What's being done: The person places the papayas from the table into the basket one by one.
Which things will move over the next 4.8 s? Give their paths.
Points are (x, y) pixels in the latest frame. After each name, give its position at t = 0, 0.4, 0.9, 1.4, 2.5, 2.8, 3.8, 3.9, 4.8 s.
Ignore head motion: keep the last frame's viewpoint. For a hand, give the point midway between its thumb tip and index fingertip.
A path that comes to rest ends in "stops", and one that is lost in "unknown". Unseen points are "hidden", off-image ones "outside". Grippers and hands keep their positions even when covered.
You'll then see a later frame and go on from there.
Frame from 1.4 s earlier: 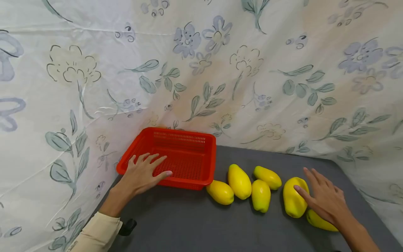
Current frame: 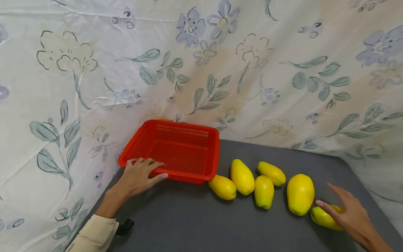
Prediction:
small yellow-green papaya: (326, 217) (326, 217) (331, 218) (331, 217) (308, 187) (292, 180) (246, 168) (242, 167) (215, 163)
right hand: (327, 191) (336, 205) (333, 214) (334, 213) (310, 182) (294, 176) (248, 165) (244, 165) (216, 160)

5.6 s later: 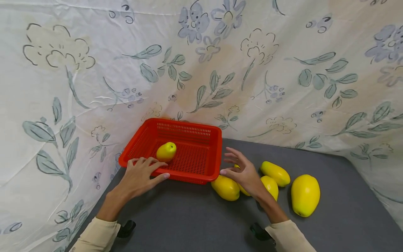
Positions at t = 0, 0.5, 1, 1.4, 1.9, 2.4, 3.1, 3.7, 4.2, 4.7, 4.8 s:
right hand: (225, 159) (237, 162) (249, 164) (264, 168) (281, 172) (298, 172) (312, 180) (309, 182) (307, 184) (309, 181) (307, 180)

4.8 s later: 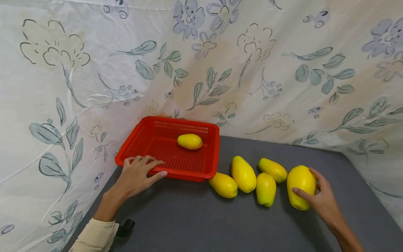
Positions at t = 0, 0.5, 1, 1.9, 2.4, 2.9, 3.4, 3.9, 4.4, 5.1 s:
large plump yellow papaya: (301, 187) (294, 182) (285, 177) (254, 170) (238, 167) (224, 161) (165, 148) stops
right hand: (305, 177) (299, 172) (289, 168) (257, 160) (241, 158) (228, 152) (227, 152) (234, 157) (241, 160) (257, 162)

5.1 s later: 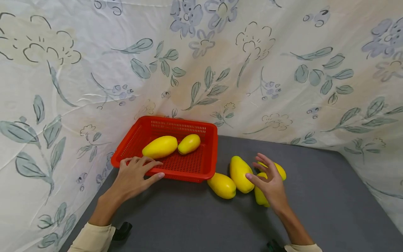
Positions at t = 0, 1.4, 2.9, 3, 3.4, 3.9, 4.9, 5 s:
small green-tipped yellow papaya: (262, 191) (262, 191) (262, 191) (263, 190) (265, 184) (259, 180) (237, 169) (234, 169)
right hand: (255, 164) (272, 173) (265, 182) (266, 180) (268, 175) (262, 170) (241, 163) (238, 163)

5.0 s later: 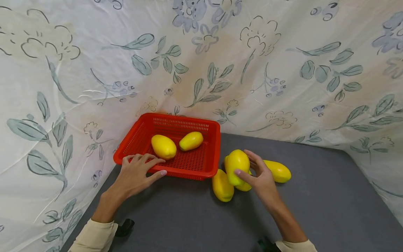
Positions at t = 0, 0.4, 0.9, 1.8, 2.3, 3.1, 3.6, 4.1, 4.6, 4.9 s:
small green-tipped yellow papaya: (237, 167) (228, 166) (218, 160) (181, 157) stops
long tapered yellow papaya: (239, 177) (239, 177) (239, 177) (239, 177) (239, 177) (239, 177) (239, 177) (239, 177) (235, 171) (236, 168)
right hand: (242, 161) (232, 159) (224, 152) (230, 158) (236, 160) (248, 159) (245, 165) (242, 169) stops

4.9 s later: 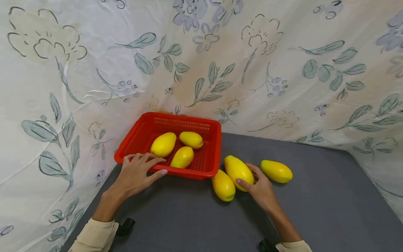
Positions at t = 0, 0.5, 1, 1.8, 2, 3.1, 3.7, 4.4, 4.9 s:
long tapered yellow papaya: (239, 172) (240, 171) (238, 168) (235, 161) (231, 160) (210, 153) (190, 153) stops
right hand: (243, 171) (245, 169) (244, 166) (242, 161) (239, 160) (228, 154) (232, 159) (234, 162) (233, 167)

